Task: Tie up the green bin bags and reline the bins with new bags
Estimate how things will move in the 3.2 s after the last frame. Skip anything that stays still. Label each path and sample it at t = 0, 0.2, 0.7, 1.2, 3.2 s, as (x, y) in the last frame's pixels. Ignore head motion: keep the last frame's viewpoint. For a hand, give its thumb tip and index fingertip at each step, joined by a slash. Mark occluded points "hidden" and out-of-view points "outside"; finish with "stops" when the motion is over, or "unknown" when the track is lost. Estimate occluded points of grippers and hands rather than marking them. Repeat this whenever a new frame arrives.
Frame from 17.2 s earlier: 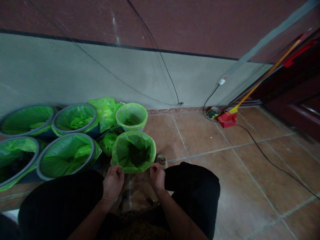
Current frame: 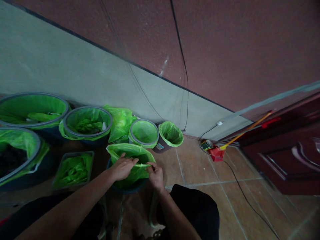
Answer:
left hand: (129, 172)/(139, 163) (136, 164)/(136, 167) (130, 163)/(134, 164) (128, 171)/(132, 175) (120, 148)/(121, 151)
right hand: (149, 166)/(146, 164) (143, 172)/(147, 161) (149, 156)/(148, 153) (145, 146)/(143, 145) (158, 174)/(155, 178)

